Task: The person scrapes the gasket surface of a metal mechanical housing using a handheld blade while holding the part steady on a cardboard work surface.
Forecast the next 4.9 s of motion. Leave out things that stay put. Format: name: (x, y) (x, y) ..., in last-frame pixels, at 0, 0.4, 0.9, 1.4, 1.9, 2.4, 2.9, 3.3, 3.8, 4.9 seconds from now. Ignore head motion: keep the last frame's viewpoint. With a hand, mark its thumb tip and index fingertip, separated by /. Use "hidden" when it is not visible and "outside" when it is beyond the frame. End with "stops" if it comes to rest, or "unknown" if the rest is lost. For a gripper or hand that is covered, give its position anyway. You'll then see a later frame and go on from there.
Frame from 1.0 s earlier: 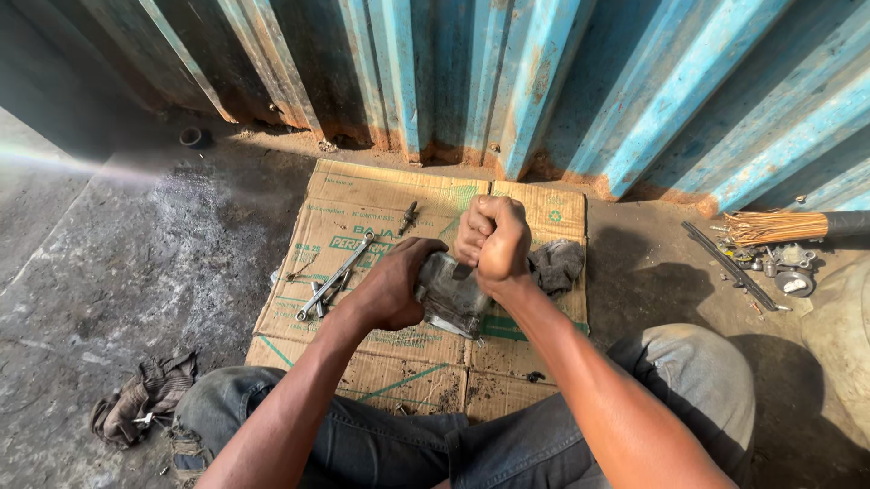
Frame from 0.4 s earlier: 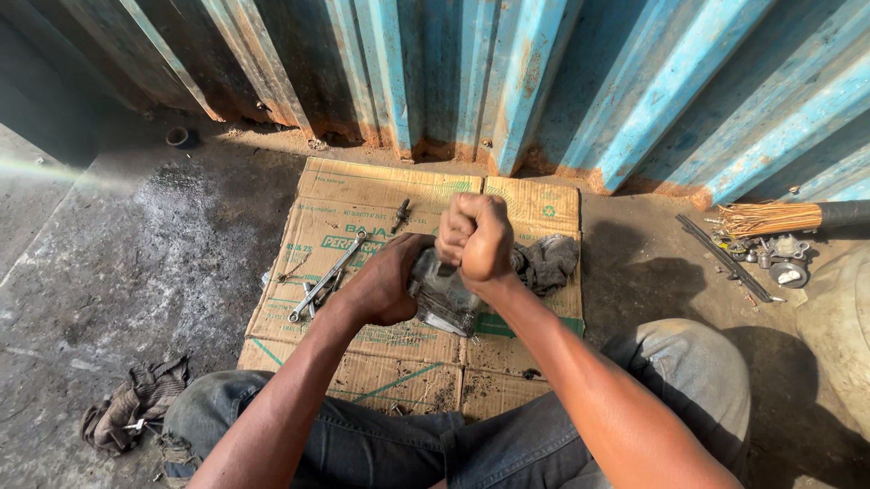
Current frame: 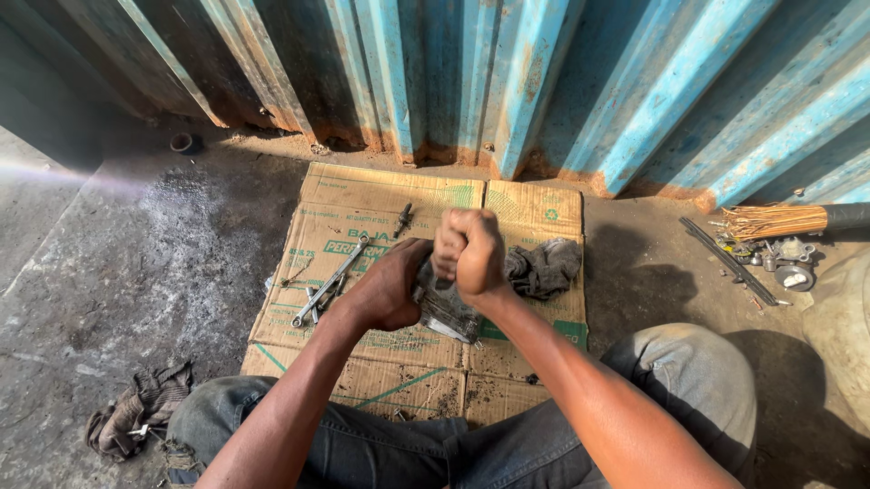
grimy metal housing: (446, 302) (443, 307) (448, 305) (443, 306) (442, 311) (445, 310) (443, 312) (442, 312) (440, 293) (430, 275)
flat metal scraper blade: (446, 276) (446, 273) (445, 269) hidden hidden hidden hidden hidden (467, 237) (459, 246)
left hand: (409, 302)/(432, 266) (413, 303)/(434, 260) (412, 303)/(436, 265) (414, 301)/(436, 263) (409, 308)/(437, 262) (414, 305)/(442, 264) (409, 306)/(439, 259) (408, 303)/(437, 266) (418, 313)/(429, 250) (434, 296)/(402, 235)
right hand: (454, 220)/(463, 254) (446, 228)/(462, 262) (461, 213)/(466, 250) (454, 226)/(466, 259) (437, 243)/(457, 271) (446, 232)/(462, 264) (442, 236)/(460, 266) (436, 241)/(453, 273) (479, 200)/(458, 244) (436, 263)/(447, 256)

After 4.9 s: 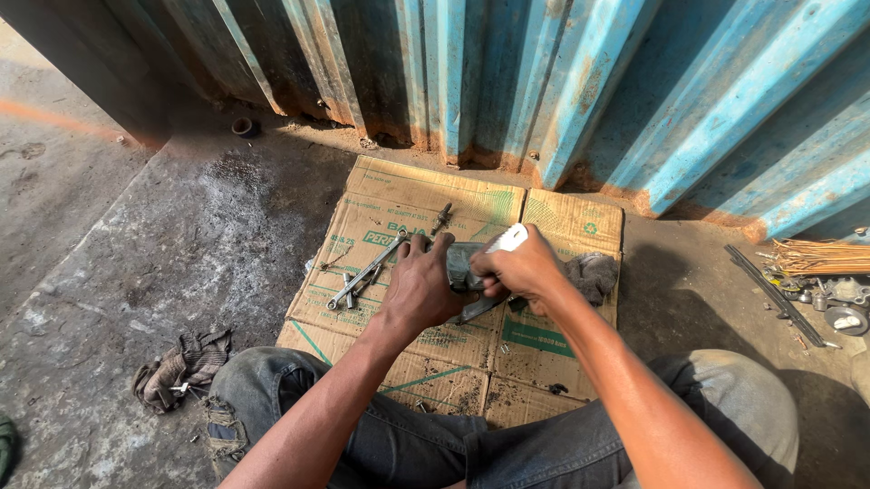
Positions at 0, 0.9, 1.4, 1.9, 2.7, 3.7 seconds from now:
flat metal scraper blade: (502, 250) (508, 246) (490, 248) (511, 248) (505, 252) (565, 215)
left hand: (472, 297)/(446, 234) (455, 306)/(445, 236) (468, 303)/(457, 240) (458, 307)/(456, 238) (471, 298)/(456, 239) (445, 285)/(455, 236)
right hand: (477, 265)/(488, 259) (484, 265)/(484, 260) (469, 269)/(471, 265) (486, 264)/(489, 261) (485, 277)/(491, 266) (540, 248)/(549, 239)

